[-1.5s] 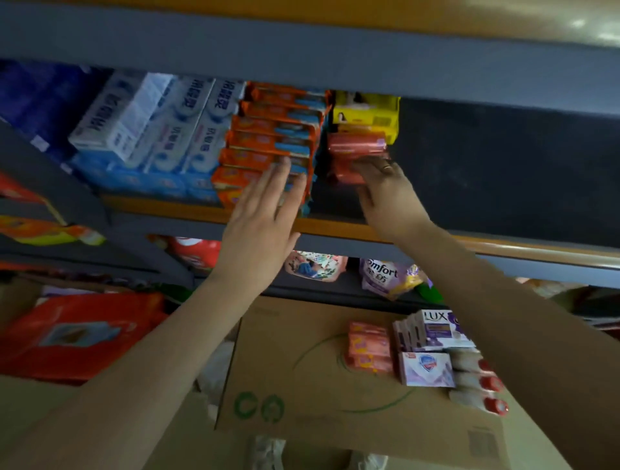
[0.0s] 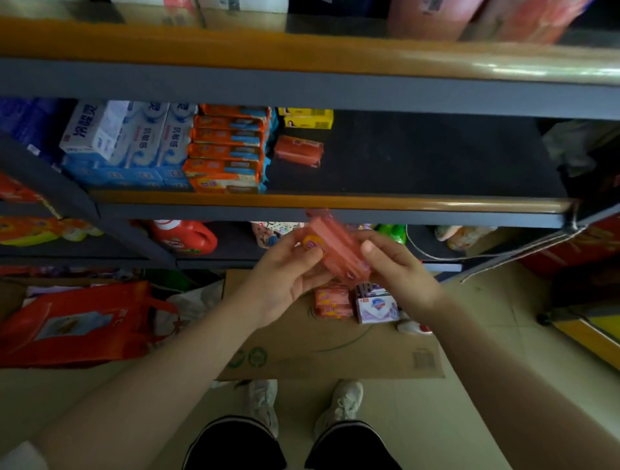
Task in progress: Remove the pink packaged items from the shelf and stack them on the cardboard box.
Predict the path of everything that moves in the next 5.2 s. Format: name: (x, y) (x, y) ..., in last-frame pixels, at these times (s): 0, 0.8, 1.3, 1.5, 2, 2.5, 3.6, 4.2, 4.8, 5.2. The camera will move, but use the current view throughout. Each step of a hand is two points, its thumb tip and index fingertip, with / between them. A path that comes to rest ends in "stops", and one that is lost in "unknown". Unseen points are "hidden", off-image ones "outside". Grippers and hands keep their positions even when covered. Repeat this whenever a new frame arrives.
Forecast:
pink wrapped soap bar: (335, 246) (278, 345) outside outside outside outside outside outside hidden hidden
left hand: (321, 250)/(328, 230) (190, 395)/(196, 396) outside outside outside outside outside outside outside outside
right hand: (358, 244)/(341, 238) (260, 372)/(249, 348) outside outside outside outside outside outside outside outside

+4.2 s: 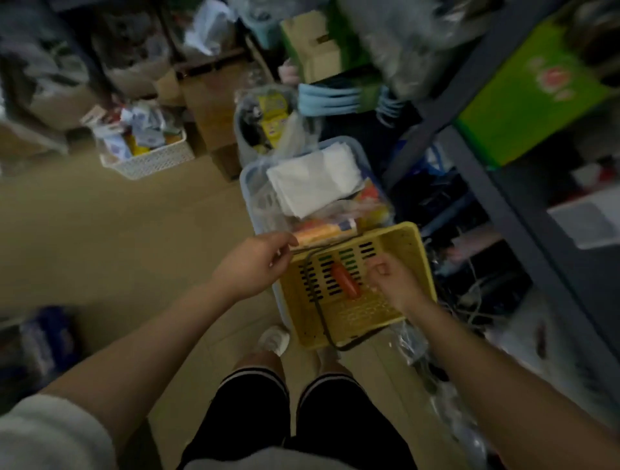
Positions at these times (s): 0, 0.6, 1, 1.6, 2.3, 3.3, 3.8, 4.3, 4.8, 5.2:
left hand: (291, 251)/(297, 241) outside outside outside unknown
right hand: (367, 270)/(367, 273) outside outside unknown

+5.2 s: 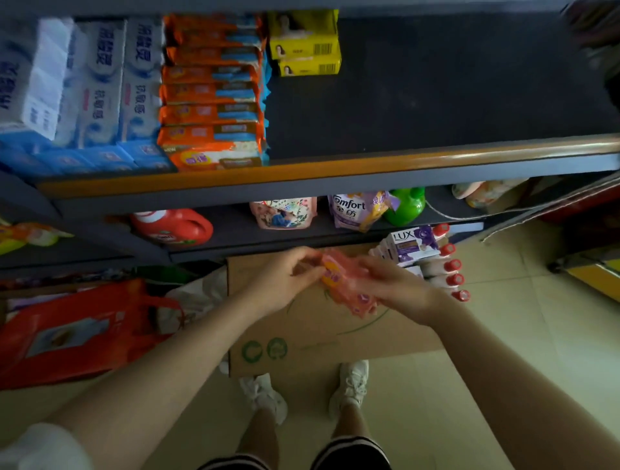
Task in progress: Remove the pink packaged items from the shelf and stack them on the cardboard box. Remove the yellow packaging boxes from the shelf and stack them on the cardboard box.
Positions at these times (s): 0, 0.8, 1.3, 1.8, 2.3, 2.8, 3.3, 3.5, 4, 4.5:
yellow soap pack with woman's portrait: (304, 41) (304, 41) (304, 41) (304, 41) (299, 76) (351, 184) (356, 227) (381, 230) (419, 257) (404, 299)
left hand: (324, 272)/(330, 260) (325, 301)/(335, 295) (299, 203)/(304, 169) (287, 175)/(266, 79) (285, 179)/(259, 91) (376, 183)/(345, 177) (351, 203)/(335, 189) (345, 237)/(339, 196) (405, 283)/(390, 233) (388, 277)/(389, 303)
right hand: (343, 287)/(334, 273) (371, 299)/(364, 289) (360, 172)/(350, 161) (312, 68)/(310, 9) (313, 104)/(320, 52) (327, 220)/(356, 158) (372, 262)/(352, 232) (392, 239)/(398, 202) (404, 266)/(435, 219) (434, 256)/(417, 255)

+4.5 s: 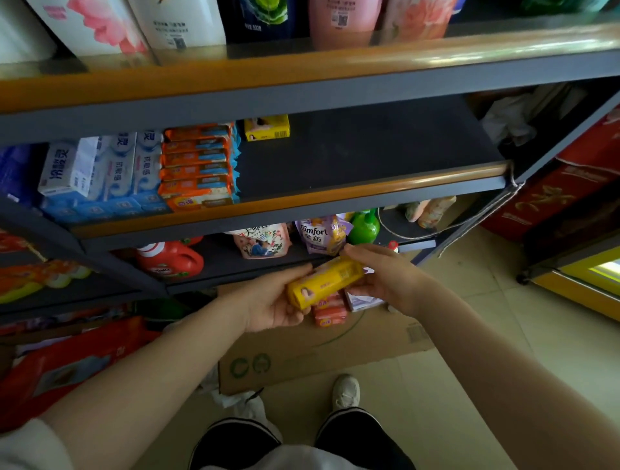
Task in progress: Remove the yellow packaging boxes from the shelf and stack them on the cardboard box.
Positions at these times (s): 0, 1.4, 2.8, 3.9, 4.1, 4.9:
yellow soap pack with woman's portrait: (325, 282) (366, 319) stops
yellow soap pack with woman's portrait: (266, 128) (266, 128) (268, 166) (307, 227) (322, 240) (378, 311)
left hand: (315, 269)/(320, 289) (320, 272)/(326, 262) (243, 195)/(223, 147) (292, 226)/(300, 226) (307, 251)/(302, 230) (367, 297)/(364, 309)
right hand: (341, 250)/(335, 253) (368, 288)/(364, 282) (274, 184)/(268, 143) (330, 213)/(324, 211) (329, 254)/(333, 230) (390, 296)/(390, 296)

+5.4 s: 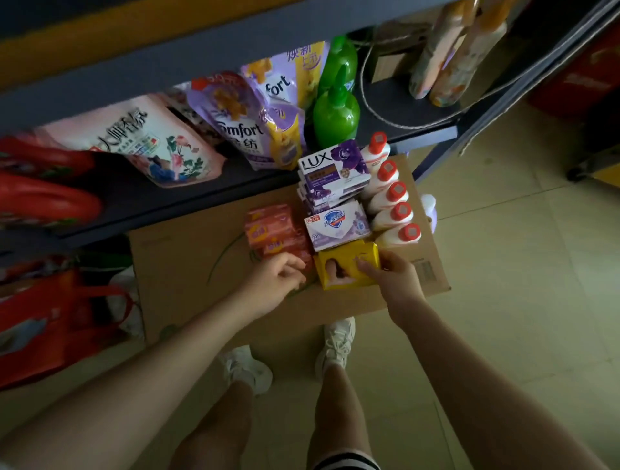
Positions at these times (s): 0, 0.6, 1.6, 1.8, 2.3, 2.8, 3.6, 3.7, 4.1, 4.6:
yellow soap pack with woman's portrait: outside outside outside outside outside outside outside outside (60, 210) (333, 253)
left hand: (299, 275)/(306, 269) (210, 215)/(221, 205) outside outside outside outside outside outside (21, 193)/(111, 331) (301, 240)/(292, 238)
right hand: (357, 264)/(364, 255) (320, 217)/(318, 210) outside outside outside outside unknown

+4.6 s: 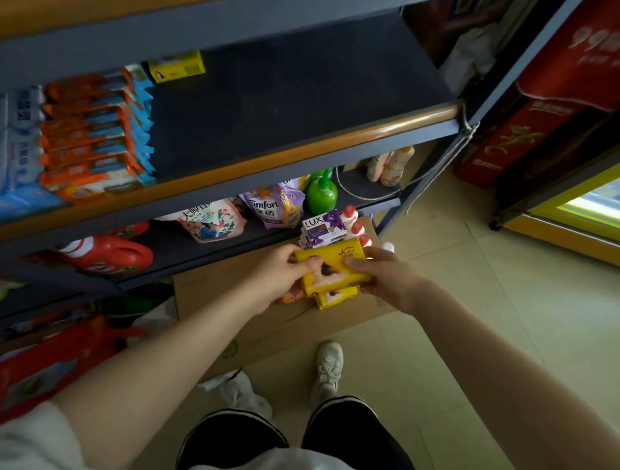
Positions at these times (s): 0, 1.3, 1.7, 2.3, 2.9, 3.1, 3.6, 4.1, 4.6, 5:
yellow soap pack with woman's portrait: (333, 266) (323, 284) stops
yellow soap pack with woman's portrait: (177, 66) (177, 66) (177, 66) (171, 73) (170, 123) (151, 159) (214, 232) (259, 257) (322, 281) (323, 278)
left hand: (320, 259)/(316, 259) (229, 221)/(234, 212) (161, 185)/(111, 123) (163, 190)/(120, 135) (162, 177)/(118, 126) (142, 161)/(131, 137) (202, 241)/(200, 224) (241, 252)/(239, 246) (313, 275)/(308, 267) (269, 284)/(273, 279)
right hand: (343, 263)/(344, 251) (297, 215)/(292, 217) (177, 117)/(175, 110) (191, 98)/(176, 65) (172, 149)/(172, 97) (160, 186)/(152, 133) (224, 236)/(214, 220) (283, 244)/(278, 239) (325, 294)/(318, 259) (331, 287)/(318, 259)

